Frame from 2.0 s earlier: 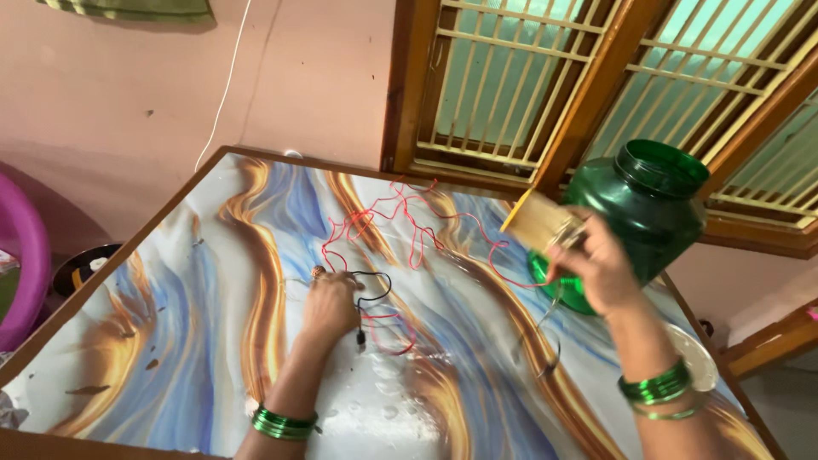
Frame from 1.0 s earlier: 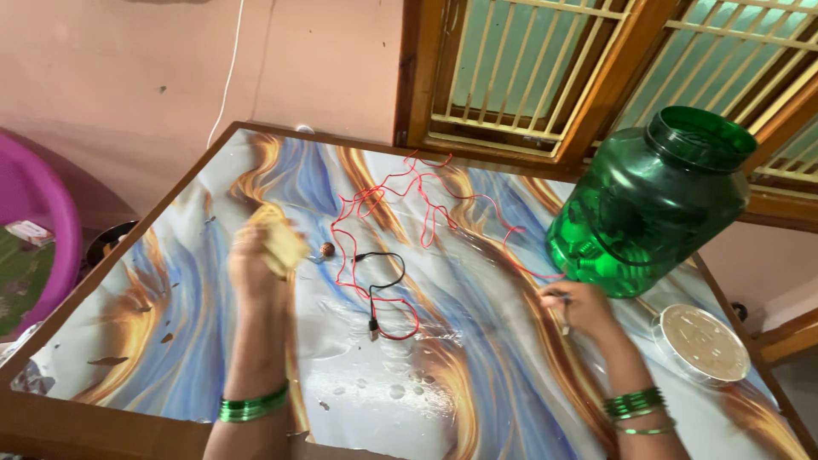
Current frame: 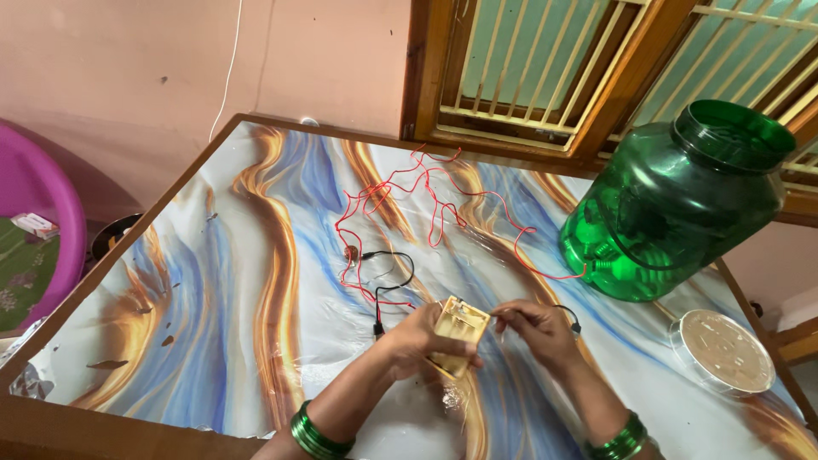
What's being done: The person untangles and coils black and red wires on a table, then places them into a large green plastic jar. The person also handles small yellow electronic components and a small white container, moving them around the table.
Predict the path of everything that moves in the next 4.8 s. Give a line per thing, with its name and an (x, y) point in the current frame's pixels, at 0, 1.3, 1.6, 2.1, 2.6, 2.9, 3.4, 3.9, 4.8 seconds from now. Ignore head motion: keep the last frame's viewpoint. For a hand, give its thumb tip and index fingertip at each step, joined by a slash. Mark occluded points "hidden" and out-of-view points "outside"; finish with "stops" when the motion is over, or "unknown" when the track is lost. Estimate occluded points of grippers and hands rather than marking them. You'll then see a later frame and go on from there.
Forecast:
yellow plastic battery holder with attached wire: (456, 336) (454, 288) (484, 342) (468, 317) (471, 339) (441, 277) (475, 341) (467, 304) (466, 314)
left hand: (472, 346)/(475, 324) (437, 300)/(447, 284) (465, 347)/(478, 329) (447, 331)/(453, 302) (463, 345)/(469, 322) (438, 289)/(424, 270) (461, 347)/(473, 319) (465, 313)/(465, 280) (453, 311)/(471, 326)
right hand: (505, 314)/(494, 314) (476, 361)/(469, 353) (504, 317)/(501, 310) (501, 341)/(489, 332) (484, 335)/(470, 327) (468, 345)/(454, 329) (504, 317)/(492, 310) (487, 321)/(482, 318) (495, 310)/(494, 307)

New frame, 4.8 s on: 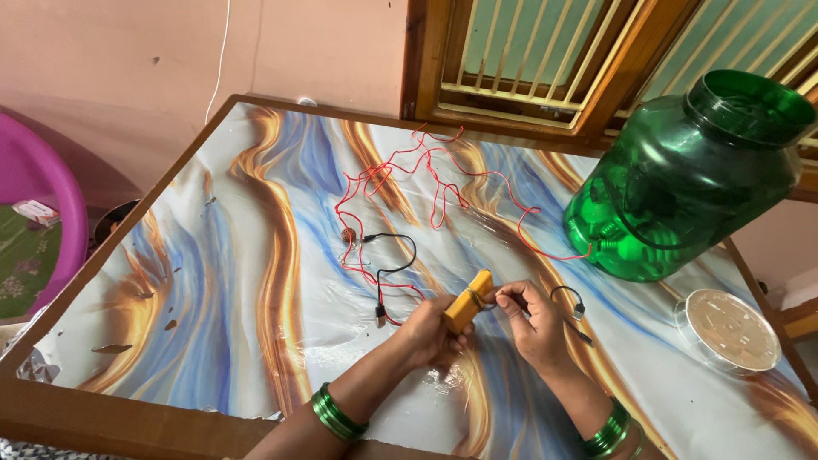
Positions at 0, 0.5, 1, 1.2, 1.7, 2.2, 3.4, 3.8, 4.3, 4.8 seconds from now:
yellow plastic battery holder with attached wire: (468, 302) (471, 312) (462, 307) (466, 312) (465, 308) (465, 304) (619, 174) (732, 105) (706, 101) hidden
left hand: (455, 299)/(473, 314) (461, 305)/(478, 319) (455, 300)/(474, 314) (458, 305)/(474, 321) (457, 301)/(475, 321) (460, 297)/(471, 315) (477, 328)/(466, 291) (462, 320)/(453, 294) (459, 319)/(453, 296) (445, 314)/(442, 294)
right hand: (498, 298)/(497, 295) (509, 308)/(499, 299) (482, 319)/(482, 291) (479, 315)/(488, 290) (479, 320)/(477, 302) (477, 317)/(476, 302) (637, 196)/(647, 165) (726, 95)/(740, 98) (675, 114)/(722, 89) (694, 118)/(720, 113)

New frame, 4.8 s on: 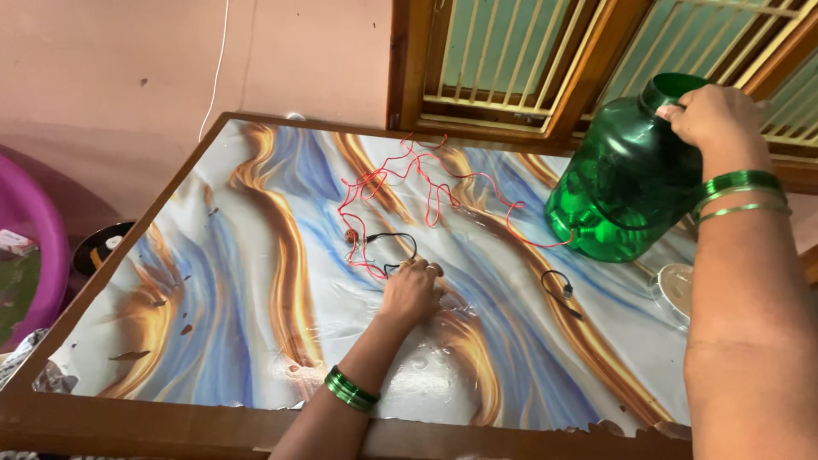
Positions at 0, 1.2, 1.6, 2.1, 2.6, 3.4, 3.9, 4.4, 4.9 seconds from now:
short black USB cable: (559, 291) (540, 284) (489, 313) (505, 281) (481, 298) (493, 308) (482, 300) (673, 135) hidden
left hand: (443, 292)/(439, 275) (437, 296)/(439, 281) (474, 314)/(476, 289) (475, 305)/(474, 319) (470, 303)/(472, 300) (484, 311)/(480, 321) (472, 299)/(465, 302) (417, 256)/(413, 250) (374, 248)/(369, 242)
right hand: (658, 111)/(679, 107) (534, 298)/(548, 295) (486, 313)/(486, 313) (530, 278)/(525, 276) (493, 321)/(480, 302) (488, 315)/(483, 296) (486, 319)/(482, 299) (670, 155)/(675, 151) (697, 103)/(712, 102)

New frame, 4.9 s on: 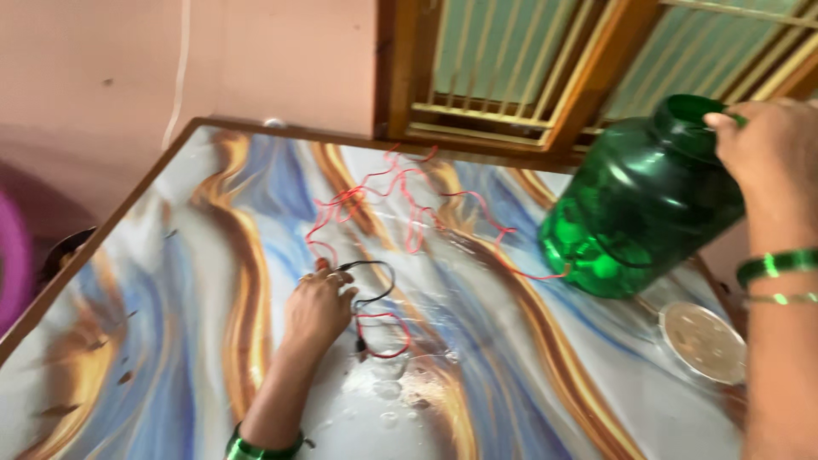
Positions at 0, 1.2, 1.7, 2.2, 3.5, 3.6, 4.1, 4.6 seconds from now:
black USB cable: (369, 294) (450, 336) (478, 336) (486, 357) (473, 334) (469, 339) (460, 349) (472, 339)
left hand: (352, 289)/(348, 281) (448, 328)/(457, 318) (459, 342)/(467, 361) (474, 379)/(474, 378) (464, 342)/(467, 374) (469, 345)/(473, 374) (454, 341)/(454, 341) (453, 339)/(451, 328)
right hand: (711, 123)/(729, 121) (484, 377)/(474, 362) (507, 331)/(504, 324) (500, 347)/(502, 338) (477, 346)/(495, 309) (476, 349)/(472, 319) (469, 352)/(471, 331) (494, 318)/(468, 321)

